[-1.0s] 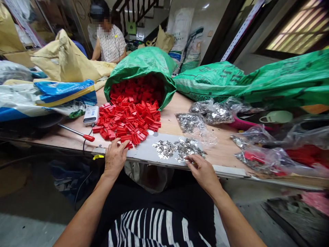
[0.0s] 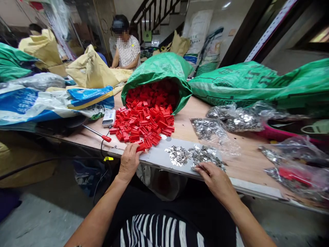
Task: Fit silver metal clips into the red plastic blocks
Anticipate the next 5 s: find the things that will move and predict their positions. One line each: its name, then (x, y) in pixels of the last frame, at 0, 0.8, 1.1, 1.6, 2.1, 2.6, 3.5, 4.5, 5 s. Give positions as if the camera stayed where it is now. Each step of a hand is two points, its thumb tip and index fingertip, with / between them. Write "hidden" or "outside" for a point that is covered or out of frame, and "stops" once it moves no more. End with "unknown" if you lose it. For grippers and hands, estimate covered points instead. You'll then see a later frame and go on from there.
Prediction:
small yellow-handled screwdriver: hidden (194, 166) (188, 168) (185, 168) (183, 167) (181, 167) (178, 163) hidden hidden
red plastic block: (141, 147) (161, 165) (160, 168) (162, 177) (163, 180) (163, 178) (164, 172) (157, 164) (152, 162)
silver metal clip: hidden (183, 168) (172, 168) (169, 171) (167, 173) (167, 172) hidden hidden hidden
left hand: (140, 150)/(140, 146) (159, 165)/(160, 155) (156, 164)/(161, 161) (160, 166)/(165, 172) (162, 169)/(166, 173) (161, 168)/(166, 169) (166, 175)/(168, 166) (158, 168)/(156, 161) (154, 163)/(152, 152)
right hand: (196, 167)/(196, 169) (188, 165)/(187, 169) (178, 169)/(176, 170) (171, 170)/(166, 172) (170, 172)/(165, 174) (170, 168)/(173, 170) (168, 166)/(175, 167) (173, 151)/(172, 151) (167, 146)/(167, 147)

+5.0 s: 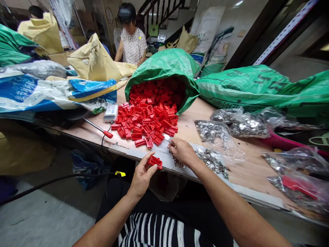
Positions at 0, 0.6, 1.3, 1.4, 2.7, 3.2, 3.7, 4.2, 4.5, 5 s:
small yellow-handled screwdriver: hidden hidden (169, 162) (167, 163) (162, 164) (169, 163) (169, 170) hidden hidden hidden
red plastic block: (155, 163) (157, 161) (155, 157) (156, 157) (156, 158) (154, 163) (158, 171) (164, 179) (161, 177) hidden
silver metal clip: (168, 141) (164, 164) hidden hidden hidden hidden hidden hidden hidden hidden
left hand: (157, 164)/(155, 152) (158, 161)/(156, 147) (160, 161)/(159, 149) (161, 162)/(161, 150) (160, 164)/(161, 154) (162, 168)/(158, 160) (156, 162)/(159, 163) (162, 171)/(161, 176) (166, 186)/(166, 172) (144, 150)/(140, 140)
right hand: (170, 147)/(170, 147) (166, 165)/(163, 168) (170, 164)/(164, 158) (169, 165)/(164, 160) (166, 164)/(162, 166) (171, 167)/(167, 164) (167, 175)/(160, 164) (174, 172)/(166, 172) (199, 164)/(197, 163) (198, 169)/(196, 170)

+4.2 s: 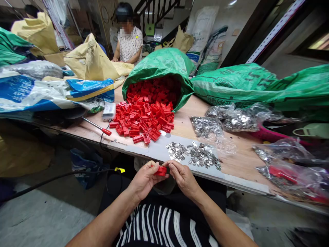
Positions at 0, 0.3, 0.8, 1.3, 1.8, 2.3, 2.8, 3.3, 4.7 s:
red plastic block: (138, 139) (138, 139) (138, 139) (139, 139) (145, 146) (164, 163) (169, 172) (182, 178) (166, 168)
silver metal clip: hidden hidden hidden hidden hidden hidden hidden (188, 162) (174, 170)
left hand: (159, 163)/(159, 169) (164, 178)/(163, 166) (142, 146)/(138, 136) (137, 142)/(138, 135) (146, 150)/(145, 141) (162, 164)/(162, 153) (172, 172)/(170, 158) (182, 181)/(187, 162) (173, 178)/(170, 161)
right hand: (170, 164)/(163, 165) (194, 157)/(192, 157) (193, 162)/(191, 163) (194, 156)/(194, 157) (193, 155)/(192, 155) (193, 154)/(190, 154) (192, 159)/(191, 159) (191, 161)/(190, 162) (178, 172)/(174, 172)

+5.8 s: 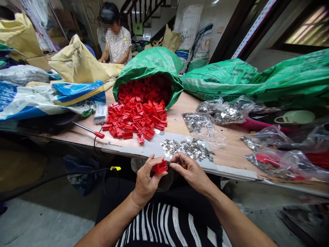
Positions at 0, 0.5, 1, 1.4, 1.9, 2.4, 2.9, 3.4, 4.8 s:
small yellow-handled screwdriver: (182, 163) (174, 168) (170, 171) hidden hidden hidden hidden (156, 155) hidden
red plastic block: (160, 167) (162, 177) (158, 175) (148, 161) (146, 158) (150, 156) (150, 156) (146, 152) (146, 153)
silver metal clip: hidden hidden hidden hidden (161, 136) (156, 157) hidden hidden hidden
left hand: (165, 172)/(163, 161) (167, 180)/(167, 168) (162, 183)/(160, 169) (152, 165)/(148, 157) (150, 160)/(146, 154) (150, 155)/(149, 145) (152, 157)/(151, 146) (151, 156)/(150, 144) (152, 157)/(151, 148)
right hand: (171, 163)/(172, 163) (165, 172)/(170, 169) (166, 180)/(165, 172) (165, 143)/(165, 144) (162, 140)/(163, 141) (159, 156)/(157, 159) (159, 158)/(157, 151) (158, 156)/(155, 155) (154, 155)/(151, 156)

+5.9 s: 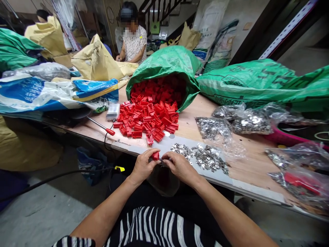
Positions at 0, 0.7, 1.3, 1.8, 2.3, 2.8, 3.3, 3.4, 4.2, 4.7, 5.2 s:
small yellow-handled screwdriver: (162, 160) (162, 160) (163, 160) (162, 160) (164, 156) (169, 163) hidden hidden hidden hidden hidden
red plastic block: (155, 156) (155, 156) (155, 155) (155, 155) (155, 156) (159, 163) (159, 165) (158, 165) (157, 167) (161, 176) hidden
left hand: (159, 160)/(161, 151) (160, 161)/(161, 152) (160, 161)/(160, 151) (159, 161)/(160, 152) (160, 161)/(159, 153) (156, 155)/(160, 156) (155, 157)/(160, 158) (153, 157)/(160, 158) (153, 159)/(158, 159) (161, 173)/(159, 169) (153, 164)/(159, 164)
right hand: (164, 160)/(162, 160) (164, 160)/(161, 161) (165, 159)/(162, 160) (164, 159)/(161, 160) (165, 157)/(160, 155) (166, 168)/(160, 156) (167, 167)/(159, 160) (165, 169)/(159, 158) (164, 164)/(158, 161) (157, 155)/(153, 149) (153, 144)/(151, 144)

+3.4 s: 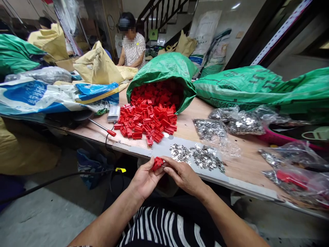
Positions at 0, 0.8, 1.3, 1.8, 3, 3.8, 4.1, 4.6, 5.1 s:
small yellow-handled screwdriver: hidden hidden hidden hidden hidden hidden (186, 170) (179, 176) (181, 181)
red plastic block: (158, 164) (157, 166) (161, 175) hidden hidden hidden hidden hidden hidden
red plastic block: (150, 140) (150, 140) (150, 140) (149, 140) (164, 171) (165, 173) (165, 172) (168, 181) (169, 184)
left hand: (153, 156)/(160, 157) (153, 159)/(157, 158) (161, 172)/(159, 169) (153, 163)/(159, 164) (167, 177)/(163, 166) (168, 179)/(167, 165) (167, 180)/(166, 165) (171, 185)/(173, 174) (172, 191)/(170, 178)
right hand: (165, 168)/(159, 158) (164, 163)/(158, 161) (157, 155)/(153, 149) (153, 145)/(151, 144) (194, 162)/(192, 162) (172, 172)/(170, 175) (176, 169)/(175, 170) (170, 178)/(176, 176) (177, 186)/(178, 181)

